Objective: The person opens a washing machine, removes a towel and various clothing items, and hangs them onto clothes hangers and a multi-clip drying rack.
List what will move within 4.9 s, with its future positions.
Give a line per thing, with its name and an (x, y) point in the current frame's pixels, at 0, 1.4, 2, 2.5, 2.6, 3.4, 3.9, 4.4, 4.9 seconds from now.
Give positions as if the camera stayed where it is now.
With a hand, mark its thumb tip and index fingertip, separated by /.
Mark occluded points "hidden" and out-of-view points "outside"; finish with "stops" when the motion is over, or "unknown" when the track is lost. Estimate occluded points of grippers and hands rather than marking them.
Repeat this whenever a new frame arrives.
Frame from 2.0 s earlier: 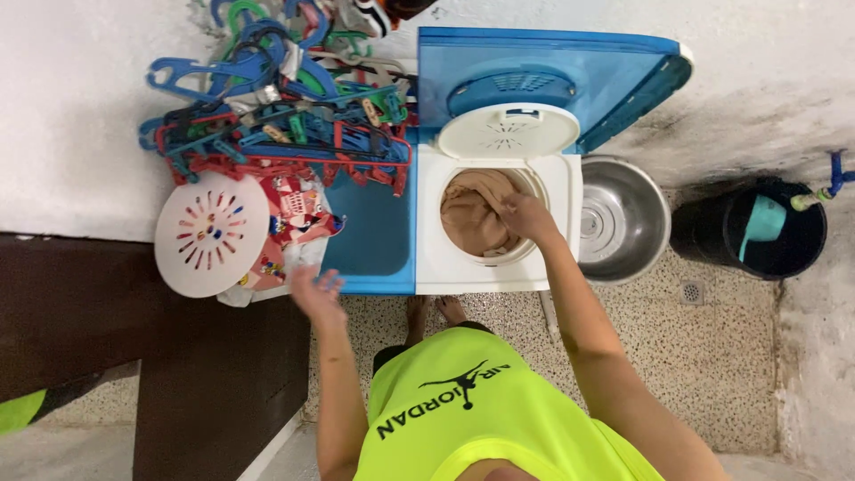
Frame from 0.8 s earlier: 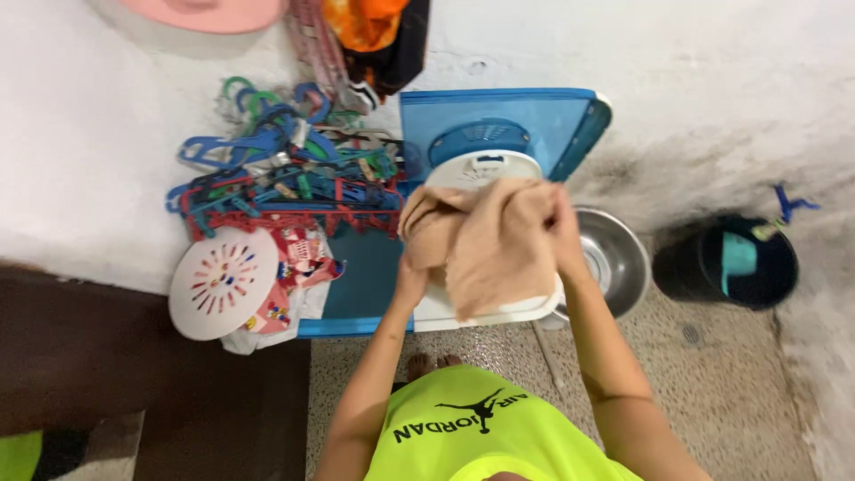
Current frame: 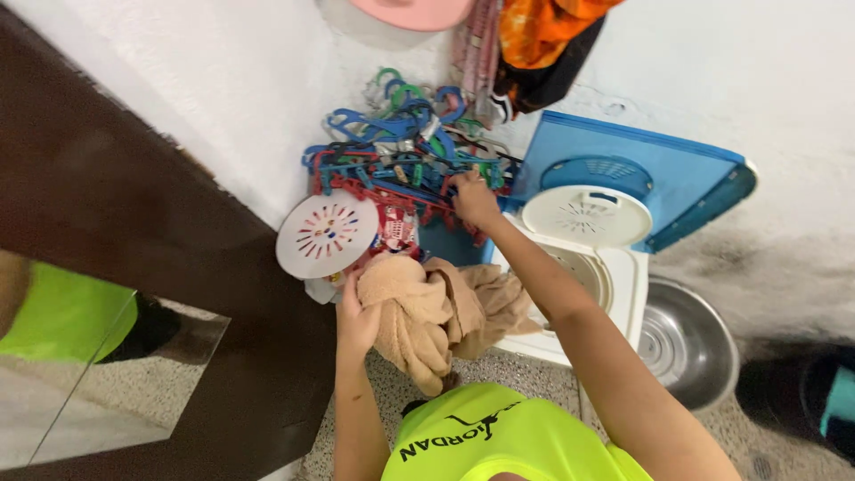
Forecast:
tan towel: (434, 310) (435, 312) (465, 324) (578, 359) (649, 374) outside outside outside outside
teal clip hanger: (412, 167) (377, 120) (505, 268) (745, 359) (842, 416) outside outside outside outside
left hand: (382, 296)/(367, 270) (384, 284)/(377, 263) (468, 275)/(469, 250) (639, 298)/(648, 274) (716, 297)/(727, 272) outside outside outside outside
right hand: (454, 202)/(450, 185) (456, 175)/(461, 151) (534, 320)/(537, 297) (766, 478)/(774, 454) outside outside outside outside outside

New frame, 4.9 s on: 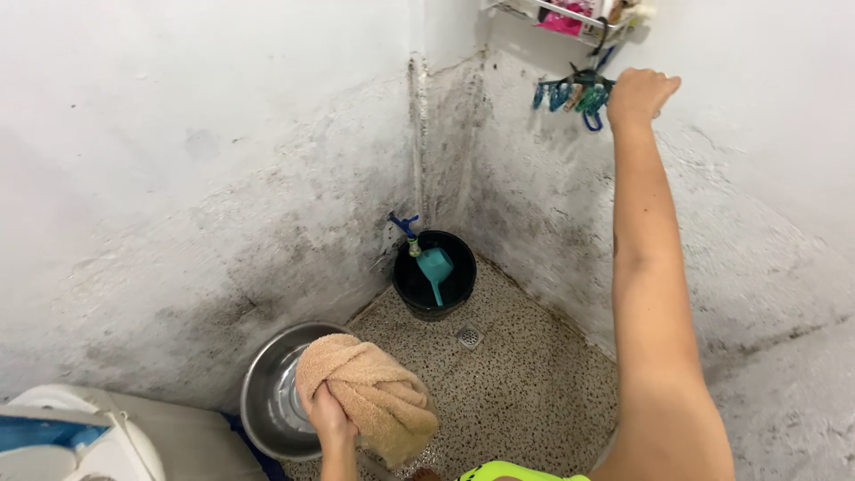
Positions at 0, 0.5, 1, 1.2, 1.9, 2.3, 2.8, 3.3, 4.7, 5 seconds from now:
tan towel: (371, 394) (314, 423) outside outside outside outside outside outside outside outside
teal clip hanger: (574, 94) (548, 113) stops
red clip hanger: outside outside outside outside outside outside outside outside (252, 387) (240, 395)
left hand: (319, 373)/(308, 356) (259, 430)/(260, 417) outside outside outside outside outside outside outside outside
right hand: (631, 90)/(630, 99) (456, 186)/(456, 173) outside outside outside outside outside outside (356, 311)/(362, 308) (351, 318)/(356, 314)

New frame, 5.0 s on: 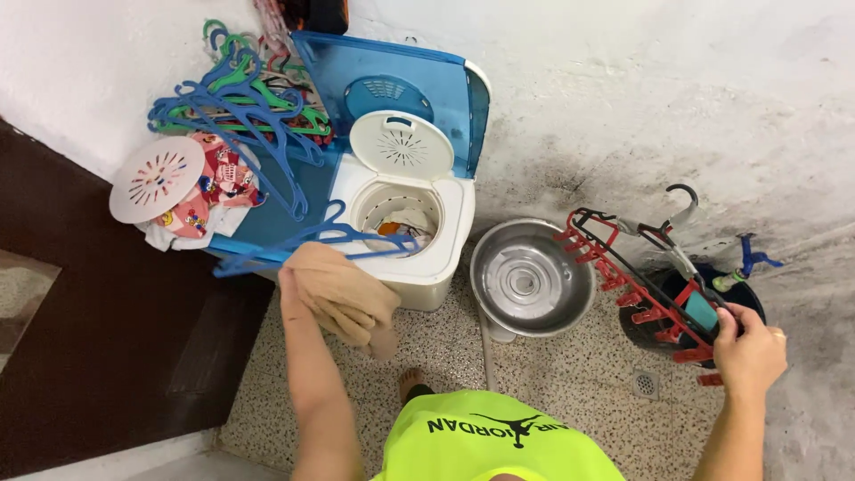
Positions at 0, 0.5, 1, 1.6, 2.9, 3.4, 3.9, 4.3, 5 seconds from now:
tan towel: (345, 297) (378, 298) (508, 324) (602, 353) (665, 356) (674, 356) (731, 314) (714, 365) (719, 365)
red clip hanger: (641, 287) (644, 283) (818, 311) outside outside stops
blue plastic clothes hanger: (318, 244) (373, 243) (524, 251) (609, 283) (667, 273) (753, 209) outside (819, 254) outside
left hand: (286, 253)/(303, 243) (340, 258)/(358, 249) (497, 281)/(522, 279) (588, 306)/(605, 306) (663, 301)/(676, 299) (728, 326)/(710, 280) (568, 282)/(578, 276) (804, 358)/(801, 317) (637, 281)/(632, 286)
right hand: (725, 316)/(729, 317) (719, 312)/(726, 311) (826, 350)/(829, 339) outside (708, 328)/(691, 320) (697, 312)/(770, 262) outside (761, 339)/outside outside

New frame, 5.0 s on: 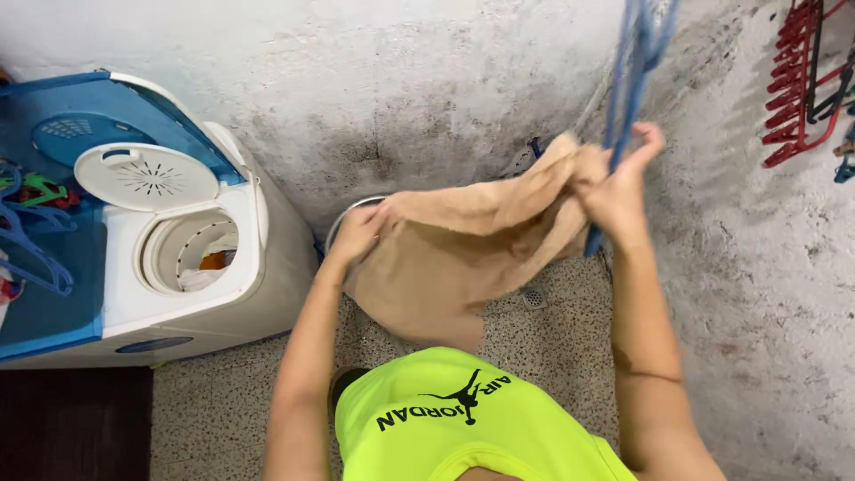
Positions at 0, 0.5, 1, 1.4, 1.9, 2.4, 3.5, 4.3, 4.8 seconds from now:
tan towel: (454, 254) (477, 268) (466, 271) (465, 276) (432, 220) (549, 221) (590, 245) (586, 214) (635, 241)
blue plastic clothes hanger: (631, 87) (557, 108) (440, 205) (553, 118) (644, 96) (613, 83) (518, 177) (467, 254) (458, 273)
left hand: (387, 212)/(392, 218) (457, 265)/(451, 232) (450, 272)/(472, 248) (397, 288)/(403, 276) (410, 124)/(436, 121) (629, 15)/(599, 105) (486, 205)/(502, 185) (448, 237)/(457, 212) (460, 274)/(461, 258)
right hand: (571, 165)/(631, 124) (532, 199)/(571, 146) (486, 270)/(464, 207) (526, 194)/(564, 154) (635, 187)/(637, 158) (660, 141)/(659, 152) (809, 71)/(737, 78) (661, 101)/(660, 120) unknown

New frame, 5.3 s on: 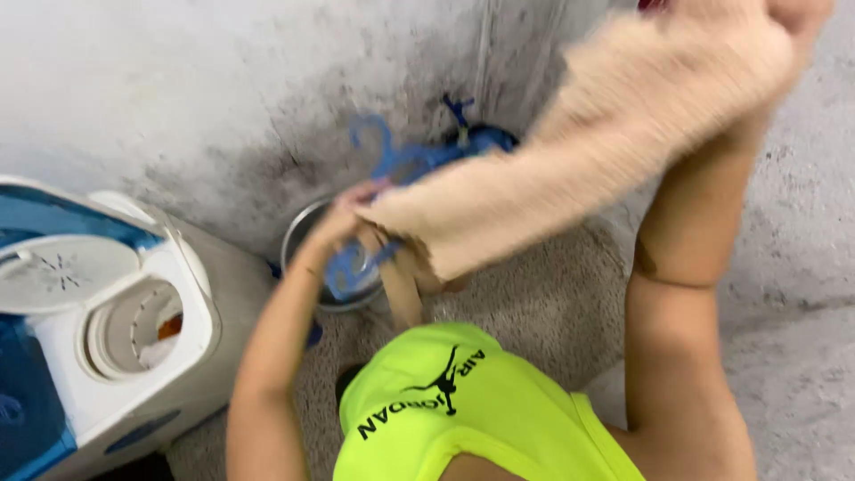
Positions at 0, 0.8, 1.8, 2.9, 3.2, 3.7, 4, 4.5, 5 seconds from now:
tan towel: (574, 167) (347, 147) (144, 426) outside outside outside stops
blue plastic clothes hanger: (401, 180) (266, 109) outside outside outside outside stops
small white garments with pink print: (156, 353) (156, 353) (156, 353) (156, 353) (156, 353) (156, 353) (156, 353) (156, 353) (111, 340)
left hand: (379, 205)/(391, 188) (290, 181)/(271, 116) outside outside outside outside outside (114, 401)/(105, 386) (83, 366)/(116, 350)
right hand: (634, 19)/(639, 7) (339, 211)/(334, 194) (28, 406)/(16, 387) outside outside outside (103, 411)/(82, 421) (189, 332)/(189, 320) (74, 349)/(79, 353)

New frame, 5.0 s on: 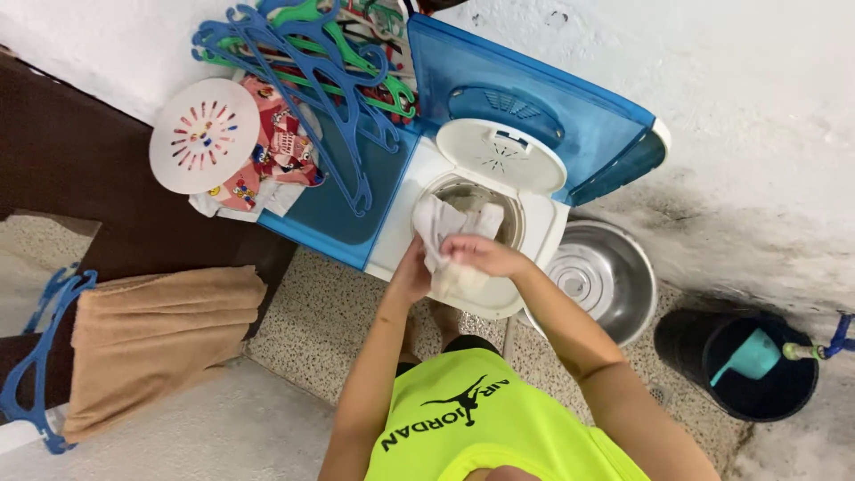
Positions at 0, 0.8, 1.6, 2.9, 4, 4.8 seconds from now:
small white garments with pink print: (452, 240) (335, 261) (317, 361) (354, 329) (388, 256) (382, 268)
left hand: (420, 238)/(438, 241) (262, 277)/(274, 262) (314, 371)/(315, 369) (345, 347)/(335, 347) (389, 262)/(380, 254) (380, 260)/(364, 249)
right hand: (457, 261)/(449, 255) (432, 280)/(426, 276) (416, 329)/(410, 325) (385, 318)/(383, 309) (480, 243)/(476, 216) (435, 231)/(436, 228)

